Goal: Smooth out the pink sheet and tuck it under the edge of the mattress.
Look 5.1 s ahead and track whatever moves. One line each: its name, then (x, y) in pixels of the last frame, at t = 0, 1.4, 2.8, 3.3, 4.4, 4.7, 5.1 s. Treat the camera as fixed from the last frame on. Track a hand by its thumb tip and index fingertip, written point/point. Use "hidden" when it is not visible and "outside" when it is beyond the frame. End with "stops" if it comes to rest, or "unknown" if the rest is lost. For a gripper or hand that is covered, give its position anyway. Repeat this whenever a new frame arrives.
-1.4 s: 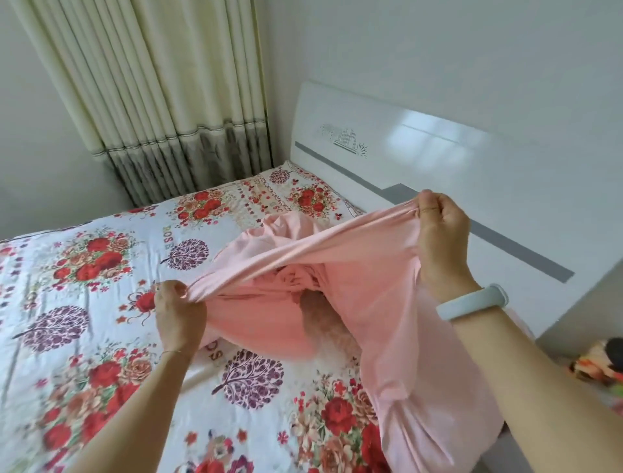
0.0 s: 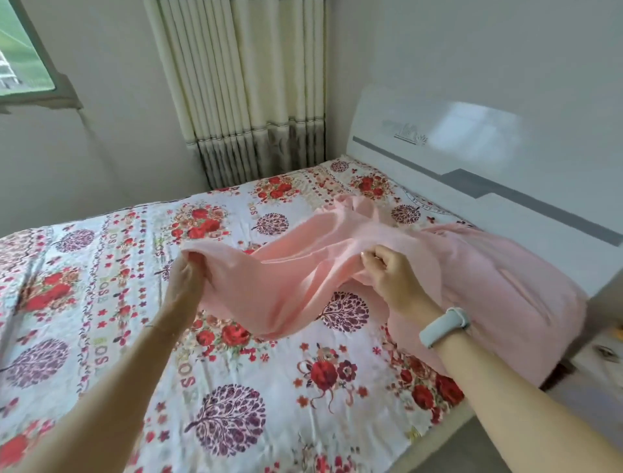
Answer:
pink bed sheet: (385, 249) (352, 326) (352, 326) (352, 326) (352, 326) (352, 326) (332, 338)
left hand: (195, 238)/(217, 251) (390, 348)/(393, 336) (510, 373)/(497, 363) (528, 324)/(513, 316) (457, 252)/(447, 251) (417, 238)/(405, 227) (411, 258)/(401, 273)
right hand: (362, 247)/(355, 259) (483, 370)/(465, 366) (575, 376)/(565, 372) (585, 309)/(581, 307) (515, 246)/(506, 239) (440, 229)/(432, 225) (398, 251)/(391, 247)

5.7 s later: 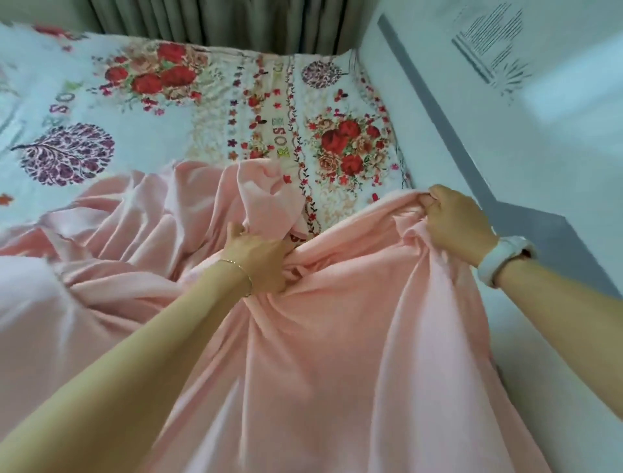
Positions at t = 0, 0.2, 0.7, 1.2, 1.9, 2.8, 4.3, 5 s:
pink bed sheet: (273, 332) (274, 311) (334, 252) (277, 311) (268, 318) (265, 327) (230, 393) (207, 307)
left hand: (282, 264)/(277, 260) (313, 215)/(299, 224) (412, 96)/(403, 70) (338, 252)/(333, 228) (352, 282)/(347, 279) (453, 408)/(423, 356) outside outside
right hand: (426, 194)/(426, 206) (448, 177)/(455, 197) (512, 124)/(500, 133) (358, 267)/(351, 243) (399, 316)/(416, 299) (470, 423)/(471, 391) outside outside

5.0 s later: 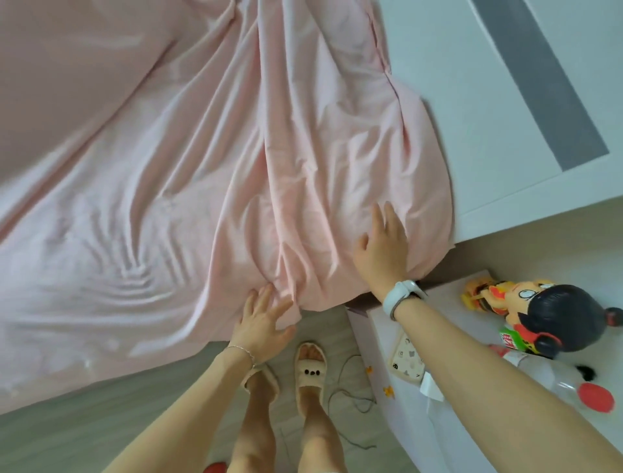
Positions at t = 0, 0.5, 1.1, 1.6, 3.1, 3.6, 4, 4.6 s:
pink bed sheet: (195, 156) (195, 156) (195, 156) outside outside outside outside outside
left hand: (292, 319)/(291, 293) (37, 349)/(27, 320) outside outside outside outside outside outside
right hand: (360, 233)/(368, 200) (139, 307)/(129, 274) outside outside outside outside outside outside

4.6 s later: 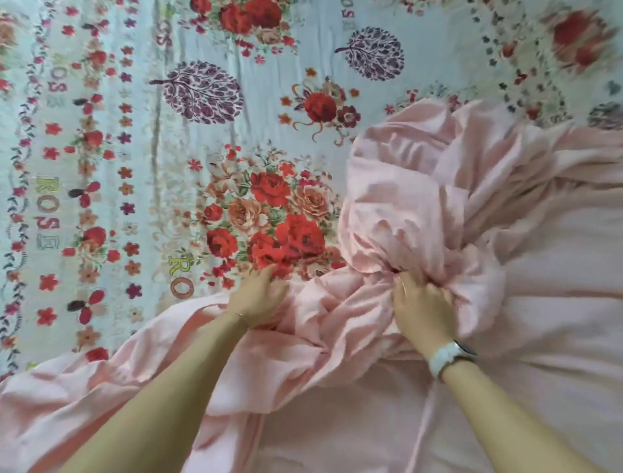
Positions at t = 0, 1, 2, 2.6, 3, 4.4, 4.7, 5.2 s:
pink bed sheet: (399, 332) (266, 257) outside (130, 325) (156, 385) outside outside outside
left hand: (285, 282)/(275, 262) outside outside outside outside outside outside outside
right hand: (398, 290)/(401, 299) (266, 19)/(270, 39) outside outside outside outside outside outside

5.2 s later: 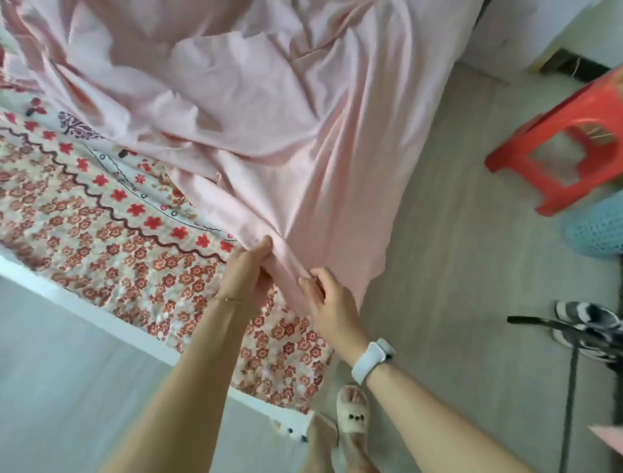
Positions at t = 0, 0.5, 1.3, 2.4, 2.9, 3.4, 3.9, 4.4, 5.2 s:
pink bed sheet: (282, 112) (280, 120) (126, 202) (165, 300) (168, 261) (181, 226) (156, 143) (115, 119) outside
left hand: (272, 238)/(277, 247) (215, 290)/(227, 292) (60, 420)/(86, 410) (67, 465)/outside (69, 454)/(69, 427) (35, 335)/(46, 319) (31, 207)/(52, 205) (14, 173)/(32, 173) outside
right hand: (300, 276)/(302, 284) (301, 334)/(294, 331) outside/(143, 469) outside outside/(233, 449) (128, 367)/(138, 330) (56, 219)/(84, 207) (43, 204)/(47, 215) outside

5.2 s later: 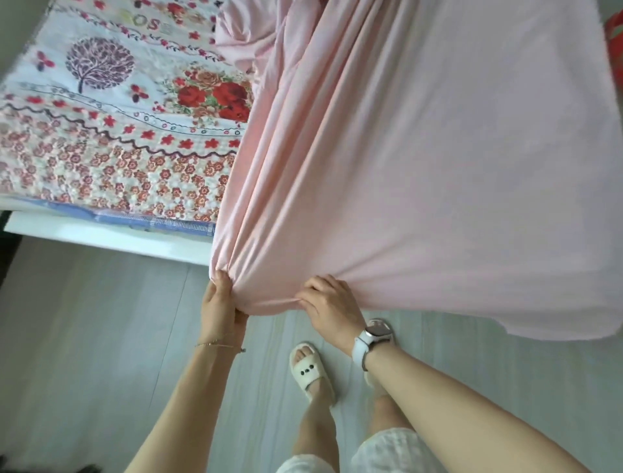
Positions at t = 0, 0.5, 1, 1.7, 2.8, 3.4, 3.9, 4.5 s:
pink bed sheet: (419, 156) (406, 162) (403, 98) (335, 22) (177, 92) (68, 80) outside outside
left hand: (221, 268)/(236, 260) (235, 304)/(233, 306) (231, 179)/(234, 182) (220, 102)/(216, 111) (64, 153)/(68, 154) outside outside outside
right hand: (301, 297)/(298, 304) (304, 309)/(296, 298) (301, 176)/(291, 163) (231, 58)/(253, 59) (72, 191)/(75, 195) (42, 112)/(61, 111) outside outside

